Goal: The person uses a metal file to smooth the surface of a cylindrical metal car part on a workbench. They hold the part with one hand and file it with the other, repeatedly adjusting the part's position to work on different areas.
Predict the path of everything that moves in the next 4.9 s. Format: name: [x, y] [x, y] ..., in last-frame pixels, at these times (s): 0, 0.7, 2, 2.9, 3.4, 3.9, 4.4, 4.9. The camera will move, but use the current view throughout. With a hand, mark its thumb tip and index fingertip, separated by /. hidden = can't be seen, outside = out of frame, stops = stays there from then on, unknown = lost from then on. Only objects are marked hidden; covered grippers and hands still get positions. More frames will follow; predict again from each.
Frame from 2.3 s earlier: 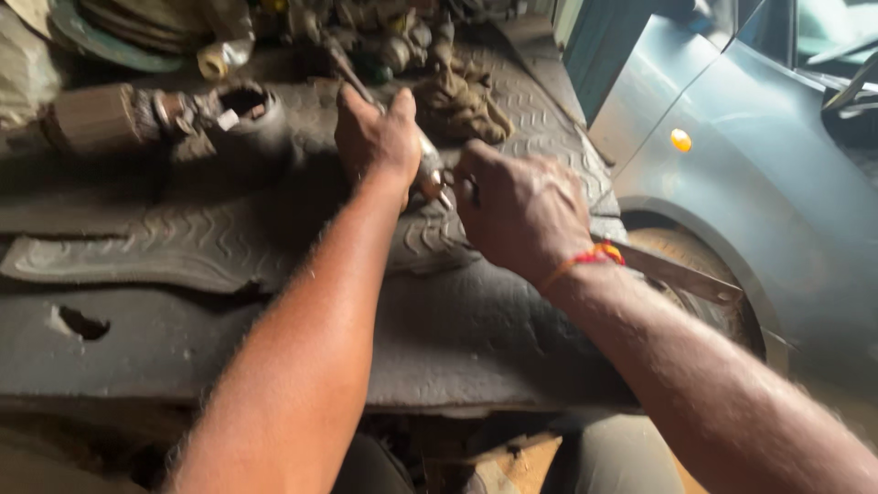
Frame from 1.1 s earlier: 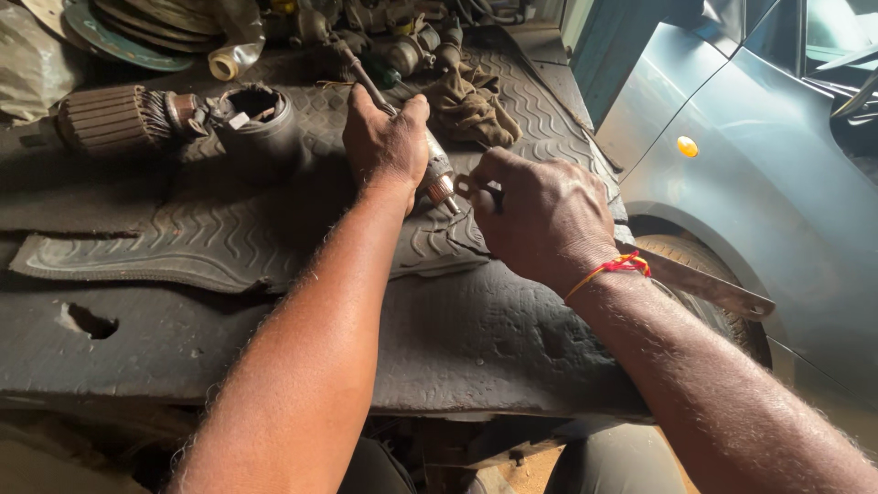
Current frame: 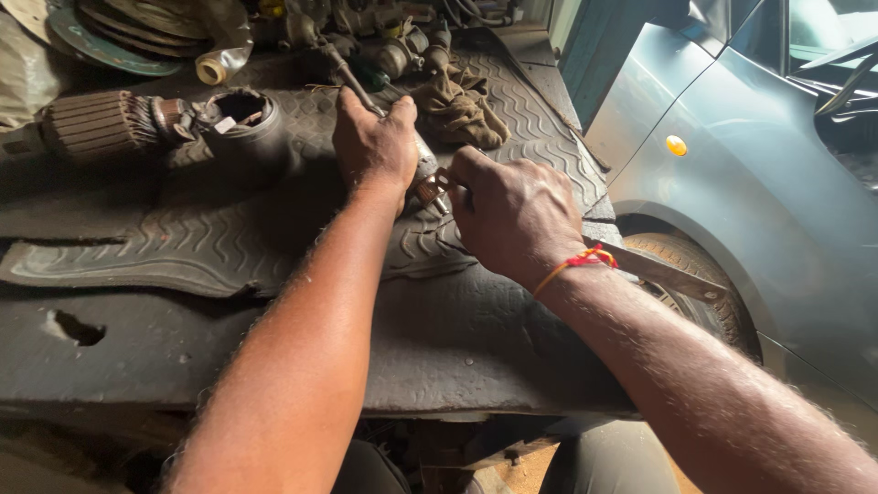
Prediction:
left hand: [411, 98]/[348, 84] [406, 102]/[370, 98] [415, 100]/[360, 89] [412, 92]/[343, 78] [411, 101]/[358, 87] [412, 104]/[356, 94] [419, 95]/[358, 83] [417, 103]/[372, 84]

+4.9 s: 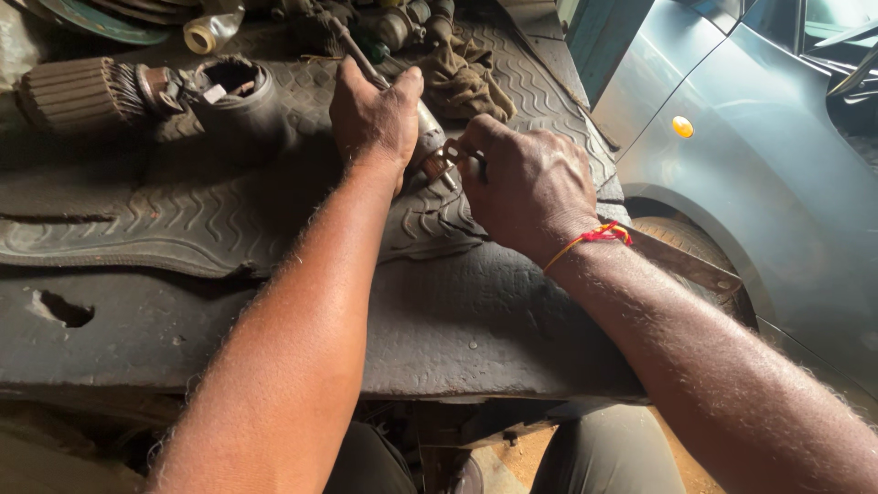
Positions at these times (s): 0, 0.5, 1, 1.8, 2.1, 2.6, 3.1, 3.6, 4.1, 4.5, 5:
left hand: [418, 74]/[370, 53] [416, 68]/[369, 58] [413, 72]/[370, 61] [415, 69]/[354, 53] [417, 69]/[355, 51] [419, 73]/[363, 53] [416, 71]/[353, 54] [417, 71]/[358, 58] [415, 69]/[362, 56] [418, 68]/[351, 56] [425, 74]/[359, 53]

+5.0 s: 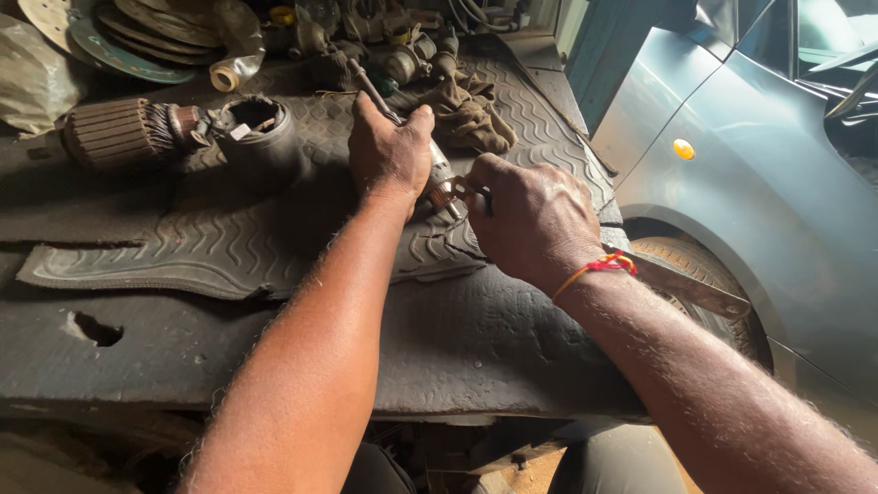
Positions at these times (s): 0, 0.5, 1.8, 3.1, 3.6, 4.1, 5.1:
long flat metal file blade: [654, 274] [663, 274] [653, 267] [673, 276] [666, 275] [664, 275] [651, 265]

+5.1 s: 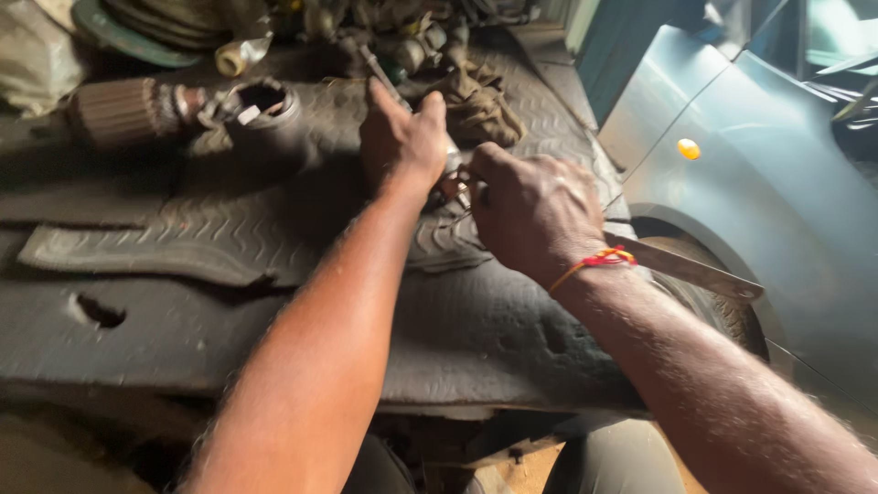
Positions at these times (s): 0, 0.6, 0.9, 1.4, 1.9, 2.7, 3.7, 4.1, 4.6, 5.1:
long flat metal file blade: [660, 261] [659, 266] [665, 270] [685, 271] [677, 275] [667, 266] [666, 268] [675, 268] stops
left hand: [435, 97]/[371, 81] [437, 95]/[374, 80] [447, 99]/[390, 75] [444, 100]/[389, 80] [442, 99]/[389, 80] [441, 94]/[382, 77] [446, 97]/[400, 100] stops
right hand: [475, 185]/[486, 178] [481, 183]/[485, 181] [481, 183]/[487, 177] [494, 188]/[491, 188] [485, 190]/[489, 187] [481, 190]/[488, 181] [482, 181]/[488, 177] [488, 192]/[489, 187] stops

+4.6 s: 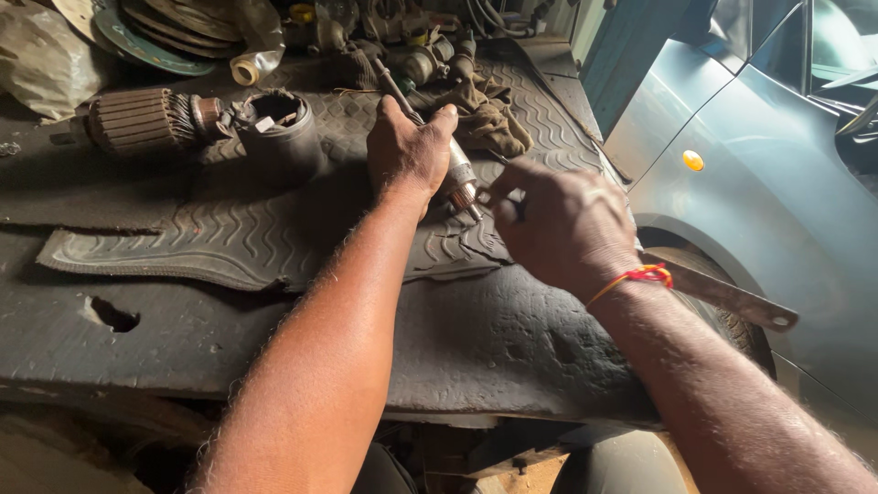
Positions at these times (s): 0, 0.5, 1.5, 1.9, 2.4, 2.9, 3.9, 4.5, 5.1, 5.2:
long flat metal file blade: [690, 283] [686, 284] [673, 269] [674, 278] [693, 283] [694, 288] [679, 279] [675, 274] [678, 283] [677, 282]
left hand: [454, 110]/[412, 113] [455, 110]/[408, 108] [454, 106]/[392, 98] [465, 111]/[412, 106] [457, 108]/[416, 110] [460, 110]/[420, 118] [458, 109]/[402, 101] [459, 105]/[395, 98] [462, 109]/[410, 106] [464, 113]/[417, 114]

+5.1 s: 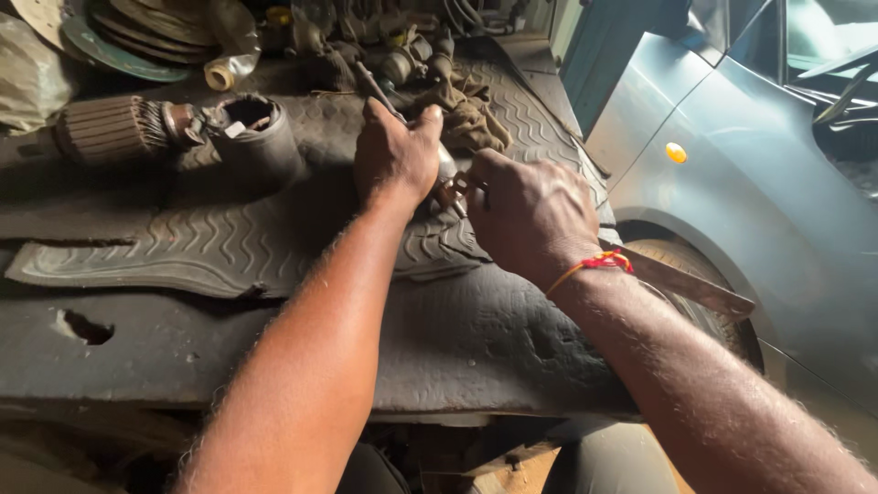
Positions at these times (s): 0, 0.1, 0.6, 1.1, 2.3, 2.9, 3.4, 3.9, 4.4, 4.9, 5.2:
long flat metal file blade: [654, 273] [653, 272] [679, 265] [673, 277] [656, 271] [654, 274] [659, 278] [676, 275] [670, 280] stops
right hand: [478, 188]/[482, 187] [476, 187]/[480, 186] [482, 218]/[474, 207] [482, 194]/[484, 183] [480, 192]/[483, 190] [474, 184]/[477, 183] [474, 193]/[478, 191] [487, 197]/[480, 195] [486, 195]/[483, 190] [481, 195]/[479, 192] [467, 191]/[475, 189]

